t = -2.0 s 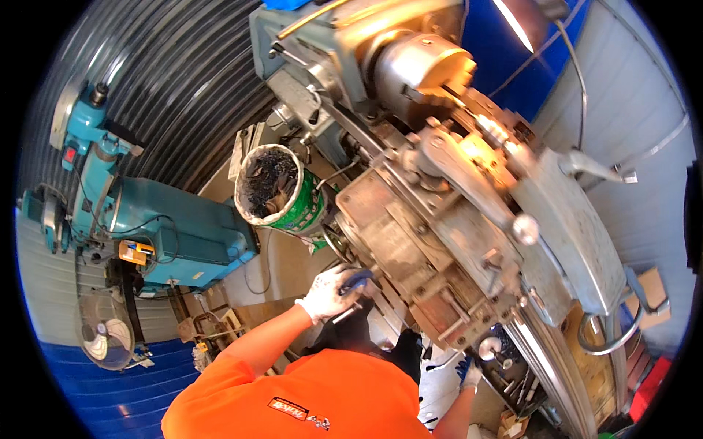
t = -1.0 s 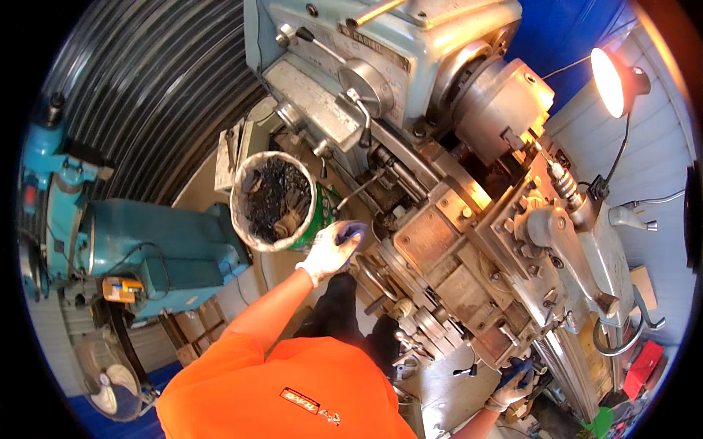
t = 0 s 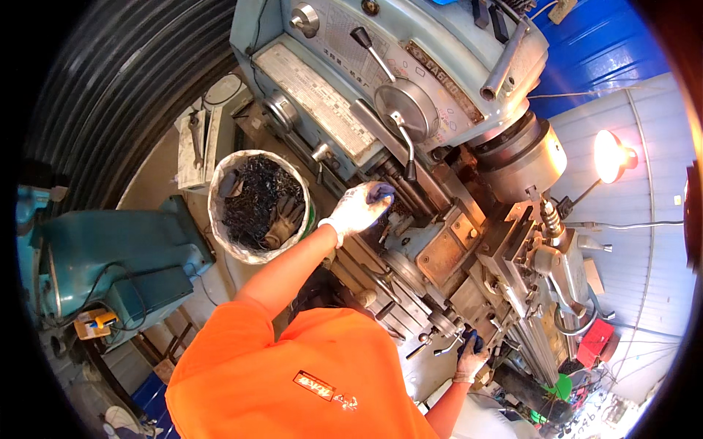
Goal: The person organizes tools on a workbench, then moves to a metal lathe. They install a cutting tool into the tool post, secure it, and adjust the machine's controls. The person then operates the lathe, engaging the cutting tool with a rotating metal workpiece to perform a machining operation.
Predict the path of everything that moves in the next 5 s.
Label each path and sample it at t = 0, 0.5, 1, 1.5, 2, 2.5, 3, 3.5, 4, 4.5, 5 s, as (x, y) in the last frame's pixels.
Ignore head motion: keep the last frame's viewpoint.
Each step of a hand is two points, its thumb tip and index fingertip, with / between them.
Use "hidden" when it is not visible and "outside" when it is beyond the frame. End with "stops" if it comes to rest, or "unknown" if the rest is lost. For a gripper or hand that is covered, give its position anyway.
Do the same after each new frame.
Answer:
speed selector lever with black knob: (373, 53) (373, 53) (373, 53) (375, 55) (391, 61) (388, 61) (403, 65) (397, 63) (405, 68) (406, 71) (430, 71)
thin bent spindle control lever: (376, 205) (385, 205) (386, 197) (354, 199) stops
left hand: (390, 199)/(388, 190) (397, 195)/(393, 189) (399, 183)/(394, 174) (374, 31)/(347, 31) (397, 32)/(369, 26) (395, 30)/(369, 25) (412, 37)/(388, 34) (406, 35)/(383, 30) (414, 37)/(389, 30) (415, 41)/(393, 41) (444, 53)/(415, 49)
right hand: (475, 335)/(470, 335) (466, 337)/(463, 337) (456, 338)/(454, 336) (453, 339)/(452, 338) (454, 336)/(451, 335) (535, 125)/(555, 134) (536, 137)/(563, 140) (545, 131)/(557, 137) (549, 132)/(554, 137) (532, 151)/(568, 157) (520, 157)/(562, 164)

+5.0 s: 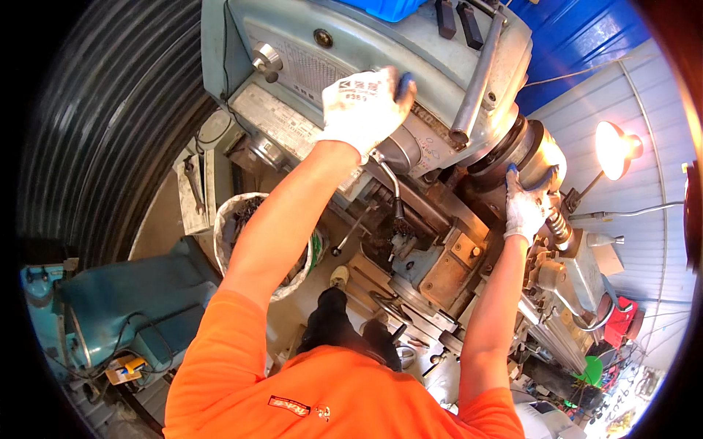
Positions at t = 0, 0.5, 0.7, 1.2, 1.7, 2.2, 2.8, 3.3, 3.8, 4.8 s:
speed selector lever with black knob: (398, 101) (378, 89) (369, 82) (368, 105) stops
round metal lathe chuck: (521, 165) (535, 171) (525, 170) (518, 160) stops
spindle control lever with round hub: hidden hidden hidden hidden (477, 347) (477, 347) (477, 347) (477, 347) (485, 352) (501, 363)
left hand: (408, 79)/(378, 78) (396, 80)/(362, 72) (389, 86)/(365, 63) (385, 233)/(381, 217) (455, 315)/(452, 300) (474, 336)/(470, 329) (469, 338)/(474, 332) (470, 341)/(473, 336) (468, 342)/(474, 339) (467, 353)/(466, 351)
right hand: (514, 170)/(561, 170) (509, 171)/(541, 171) (516, 180)/(557, 177) (476, 366)/(484, 352) (478, 375)/(478, 370) (467, 353)/(470, 344) (513, 357)/(510, 355) (517, 362)/(515, 361) (532, 350)/(533, 347) (498, 358)/(493, 358)

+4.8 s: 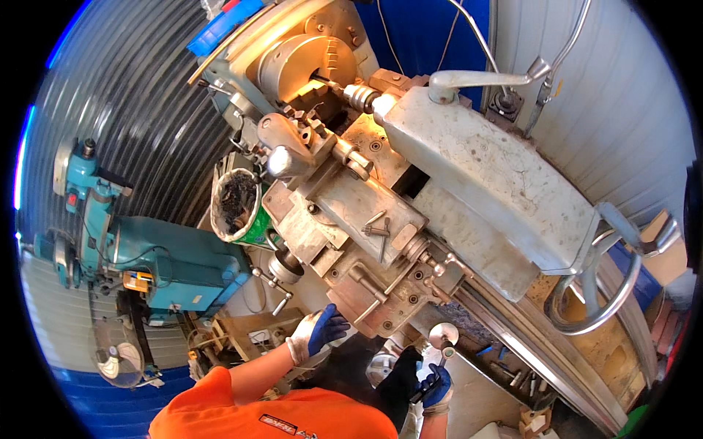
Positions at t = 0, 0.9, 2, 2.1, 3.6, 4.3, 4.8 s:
chrome tailstock handwheel: (593, 285) (593, 285) (593, 262) (592, 256) (595, 269) (597, 250) (593, 249)
spindle control lever with round hub: (433, 376) (433, 371) (433, 405) (433, 405) hidden hidden hidden
left hand: (328, 307)/(342, 314) (323, 345)/(334, 341) (597, 270)/(606, 211) (602, 265)/(609, 206) (603, 233)/(591, 216) (601, 234)/(593, 215) (598, 232)/(591, 215)
right hand: (436, 369)/(429, 368) (437, 361)/(430, 364) (582, 292)/(600, 267) (574, 294)/(588, 270) (627, 274)/(639, 255) (606, 238)/(603, 219) (572, 271)/(575, 254)

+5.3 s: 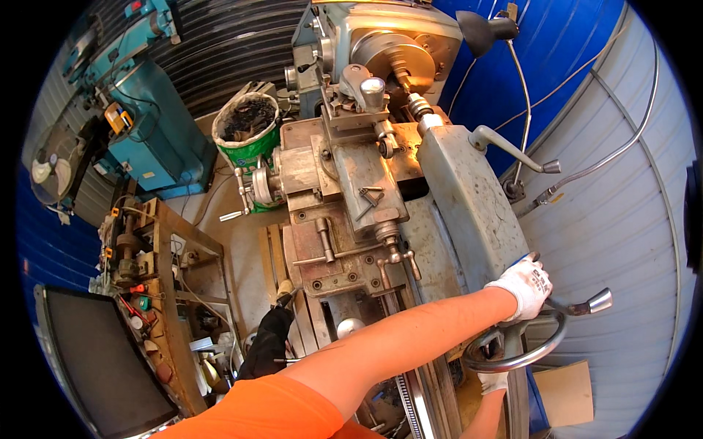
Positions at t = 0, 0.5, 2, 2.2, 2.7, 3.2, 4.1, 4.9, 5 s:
chrome tailstock handwheel: (515, 340) (515, 339) (515, 339) (514, 340) (514, 340) (516, 338) (515, 336) (514, 361) (513, 363)
right hand: (489, 345)/(492, 335) (470, 361)/(470, 355) (505, 372)/(518, 365) (518, 366)/(531, 363) (544, 354)/(560, 344) (554, 340)/(570, 325) (530, 327)/(541, 317) (538, 344)/(551, 336) (538, 347)/(550, 340)

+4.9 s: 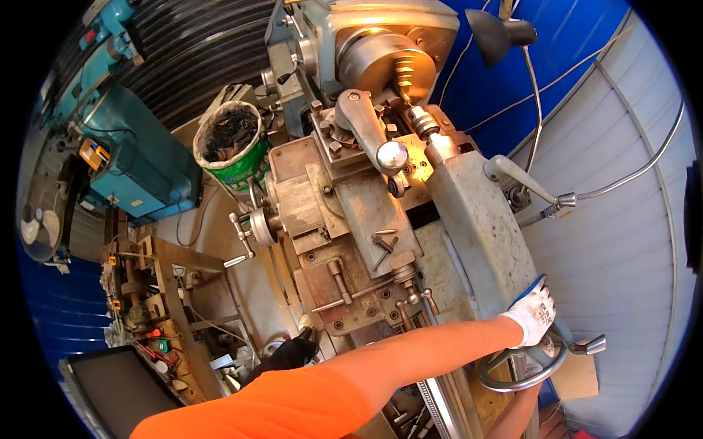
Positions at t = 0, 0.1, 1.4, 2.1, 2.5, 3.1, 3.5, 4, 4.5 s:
right hand: (543, 342)/(555, 332) (543, 346)/(554, 337) (508, 354)/(522, 343) (450, 422)/(461, 414) (457, 420)/(476, 409) (462, 357)/(486, 354) (471, 363)/(483, 355) (478, 366)/(487, 358) (481, 368)/(491, 357)

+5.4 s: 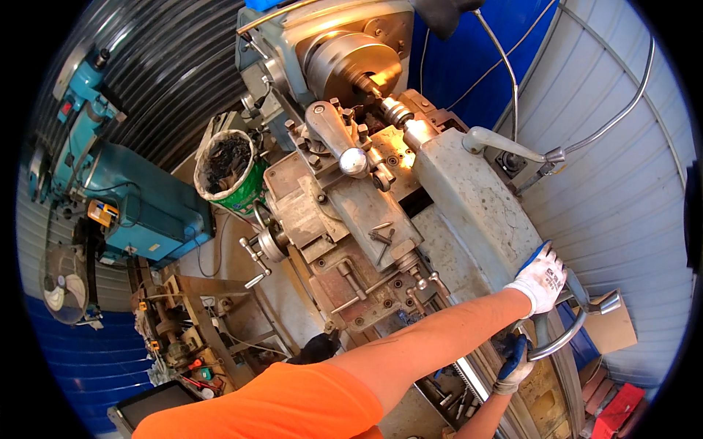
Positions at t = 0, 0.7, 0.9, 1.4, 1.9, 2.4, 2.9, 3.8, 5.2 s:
left hand: (554, 287)/(556, 271) (553, 290)/(556, 269) (553, 291)/(556, 270) (553, 288)/(555, 271) (555, 286)/(556, 269) (556, 295)/(560, 271) (533, 364)/(549, 325) (543, 352)/(558, 318) (568, 341)/(575, 309)
right hand: (524, 340)/(512, 340) (540, 336)/(531, 338) (543, 337)/(535, 338) (558, 338)/(574, 337) (570, 323)/(578, 322) (575, 314)/(574, 310) (578, 310)/(581, 298) (540, 359)/(546, 350) (506, 333)/(524, 330)

